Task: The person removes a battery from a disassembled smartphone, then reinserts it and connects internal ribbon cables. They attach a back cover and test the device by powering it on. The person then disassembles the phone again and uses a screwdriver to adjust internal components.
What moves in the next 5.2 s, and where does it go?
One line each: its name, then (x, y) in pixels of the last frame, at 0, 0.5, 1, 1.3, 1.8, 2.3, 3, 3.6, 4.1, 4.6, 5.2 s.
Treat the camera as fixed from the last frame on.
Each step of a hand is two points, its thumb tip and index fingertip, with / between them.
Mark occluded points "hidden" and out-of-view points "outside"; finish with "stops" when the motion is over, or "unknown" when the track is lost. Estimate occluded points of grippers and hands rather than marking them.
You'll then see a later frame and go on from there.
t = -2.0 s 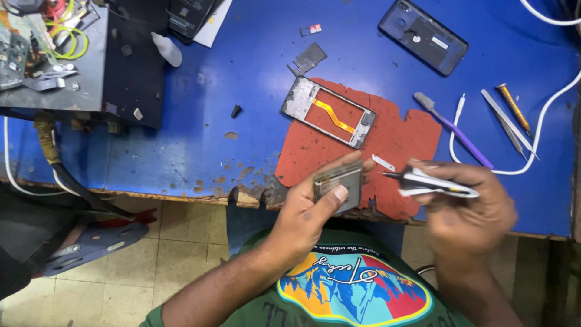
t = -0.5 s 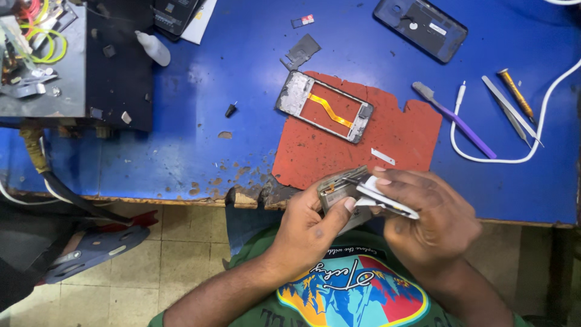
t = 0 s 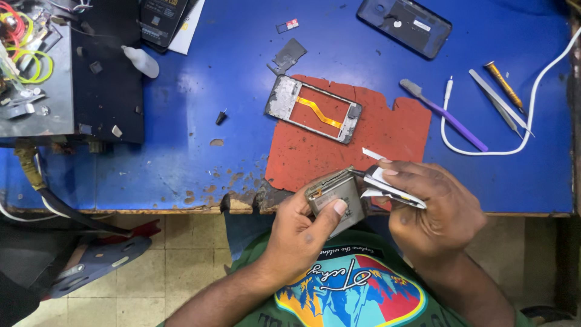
gray phone battery with metal backing: (338, 203) (334, 202) (324, 189) (314, 180) (309, 173) (308, 167) (301, 164) (303, 166) (310, 169) (317, 174) (321, 188)
glue tube with nozzle: (390, 188) (393, 191) (390, 197) (388, 201) (385, 203) (365, 210) (347, 218) (343, 214) (342, 209) (341, 201) (343, 195)
left hand: (340, 204)/(347, 181) (338, 201)/(347, 182) (325, 187)/(335, 161) (313, 179)/(324, 155) (305, 169)/(310, 139) (302, 164)/(310, 136) (273, 159)/(296, 127) (254, 167)/(291, 124) (263, 175)/(301, 128) (273, 183)/(319, 137) (274, 192)/(326, 142)
right hand: (392, 178)/(396, 168) (389, 179)/(395, 174) (381, 191)/(395, 184) (390, 196)/(394, 187) (385, 197)/(392, 189) (369, 206)/(368, 196) (355, 217)/(346, 205) (357, 216)/(343, 200) (356, 210)/(342, 194) (356, 201)/(339, 185) (359, 199)/(342, 180)

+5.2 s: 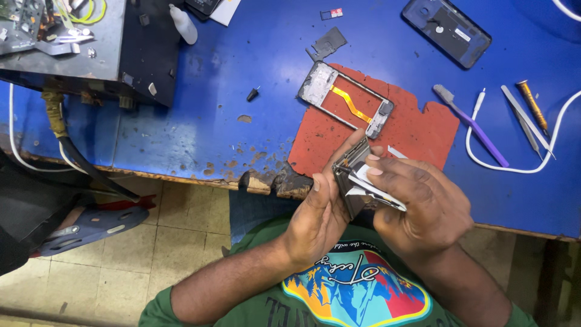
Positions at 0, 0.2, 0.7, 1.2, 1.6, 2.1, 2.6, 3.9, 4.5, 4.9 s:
gray phone battery with metal backing: (354, 177) (354, 178) (358, 185) (357, 200) (357, 201) (360, 199) (363, 196) (345, 157) (330, 171) (358, 191)
glue tube with nozzle: (374, 187) (374, 187) (419, 162) (384, 183) (390, 184) (389, 187) (406, 186) (394, 196) (486, 124) (479, 147)
left hand: (312, 174)/(361, 134) (313, 174)/(362, 134) (306, 170)/(362, 138) (310, 168)/(373, 157) (310, 171)/(377, 162) (311, 171)/(379, 160) (314, 172)/(376, 160) (277, 133)/(349, 113) (277, 150)/(323, 116) (301, 169)/(364, 120)
right hand: (387, 195)/(379, 172) (385, 188)/(377, 168) (408, 159)/(419, 148) (385, 180)/(380, 169) (391, 182)/(386, 170) (408, 190)/(395, 171) (418, 178)/(423, 170) (412, 197)/(410, 187) (472, 163)/(479, 146) (414, 192)/(352, 188)

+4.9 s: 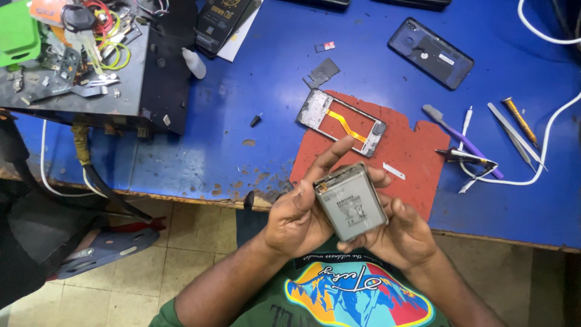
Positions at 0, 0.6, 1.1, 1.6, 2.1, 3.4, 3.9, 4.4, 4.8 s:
gray phone battery with metal backing: (351, 203) (409, 210) (455, 186) (404, 175) (361, 183) (346, 185) (339, 183) (342, 182) (349, 170)
phone frame with orange ribbon cable: (341, 123) (341, 123) (346, 124) (351, 159) (347, 179) (346, 185) (337, 181) (341, 180) (348, 168)
left hand: (297, 182)/(352, 139) (345, 160)/(354, 115) (310, 140)/(334, 82) (322, 171)/(319, 108) (314, 196)/(322, 134) (311, 204)/(324, 140) (294, 188)/(311, 132) (300, 179)/(315, 133) (348, 197)/(340, 181)
right hand: (404, 203)/(348, 202) (447, 240)/(391, 193) (480, 221)/(437, 173) (408, 209)/(419, 175) (370, 213)/(374, 184) (351, 226)/(355, 190) (394, 201)/(389, 164) (369, 202)/(369, 183) (369, 193)/(375, 176)

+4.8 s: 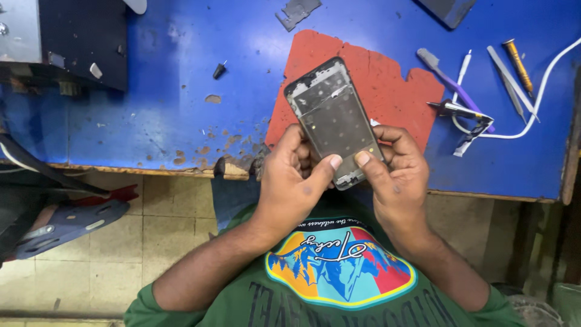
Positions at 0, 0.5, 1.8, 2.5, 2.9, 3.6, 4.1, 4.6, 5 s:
gray phone battery with metal backing: (338, 126) (339, 134) (318, 149) (320, 152) (325, 146) (340, 120) stops
phone frame with orange ribbon cable: (336, 124) (338, 131) (316, 147) (318, 150) (323, 144) (339, 119) stops
left hand: (336, 160)/(327, 141) (327, 152)/(321, 122) (325, 126)/(317, 80) (332, 132)/(318, 84) (332, 133)/(318, 67) (337, 161)/(338, 131) (335, 158)/(338, 131) (337, 156)/(338, 134) (340, 156)/(340, 134)
right hand: (361, 154)/(369, 133) (359, 162)/(363, 141) (347, 172)/(344, 151) (351, 181)/(346, 153) (357, 174)/(350, 142) (373, 155)/(363, 131) stops

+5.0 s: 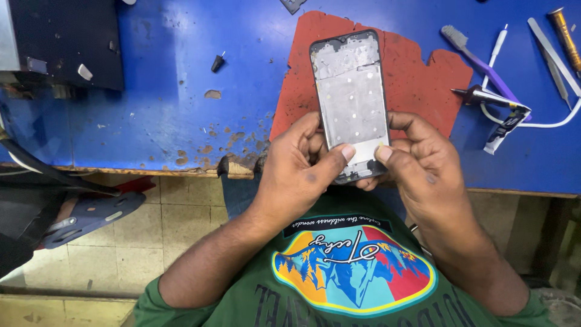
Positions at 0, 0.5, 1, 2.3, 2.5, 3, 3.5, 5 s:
gray phone battery with metal backing: (352, 106) (355, 108) (363, 118) (340, 146) (336, 142) (359, 132) (352, 162) (352, 171)
phone frame with orange ribbon cable: (351, 106) (354, 108) (363, 115) (339, 143) (334, 140) (345, 125) (338, 152) (343, 154)
left hand: (348, 150)/(349, 125) (335, 143)/(350, 131) (346, 159)/(351, 127) (335, 132)/(349, 75) (331, 130)/(339, 74) (349, 167)/(338, 89) (317, 200)/(345, 112) (339, 197)/(352, 122)
right hand: (383, 151)/(376, 124) (386, 150)/(379, 123) (386, 157)/(386, 126) (368, 173)/(369, 150) (367, 168)/(367, 148) (368, 158)/(370, 149) (362, 206)/(389, 169) (333, 205)/(344, 156)

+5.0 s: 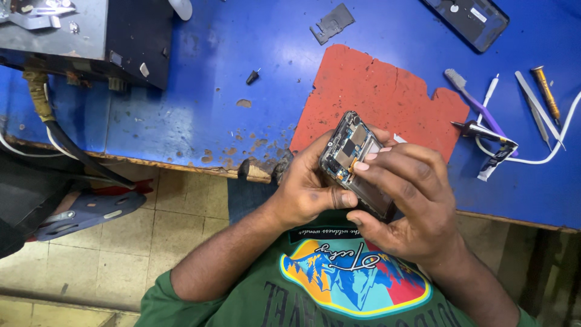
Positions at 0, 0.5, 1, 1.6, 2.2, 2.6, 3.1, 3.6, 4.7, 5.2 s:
gray phone battery with metal backing: (368, 182) (369, 152) (371, 182) (372, 183) (368, 184) (367, 160) (361, 150) (371, 124) (355, 142) (355, 141)
phone frame with orange ribbon cable: (360, 167) (359, 163) (361, 166) (366, 166) (357, 164) (356, 166) (350, 145) (369, 123) (355, 142) (357, 143)
small black cap: (252, 77) (252, 77) (252, 77) (252, 77) (252, 77) (252, 77) (252, 77) (252, 77) hidden (241, 72)
left hand: (356, 202)/(369, 141) (353, 199)/(367, 136) (353, 205)/(371, 135) (362, 199)/(369, 137) (345, 197)/(364, 137) (349, 204)/(366, 143) (350, 162)/(340, 117) (361, 145)/(363, 127) (255, 81)/(246, 56) (249, 79)/(242, 62)
right hand: (347, 212)/(363, 168) (344, 202)/(352, 169) (352, 213)/(365, 170) (350, 214)/(361, 166) (346, 215)/(357, 169) (345, 209)/(353, 171) (379, 178)/(384, 157) (390, 159)/(391, 140) (382, 154)/(388, 131) (471, 141)/(492, 118)

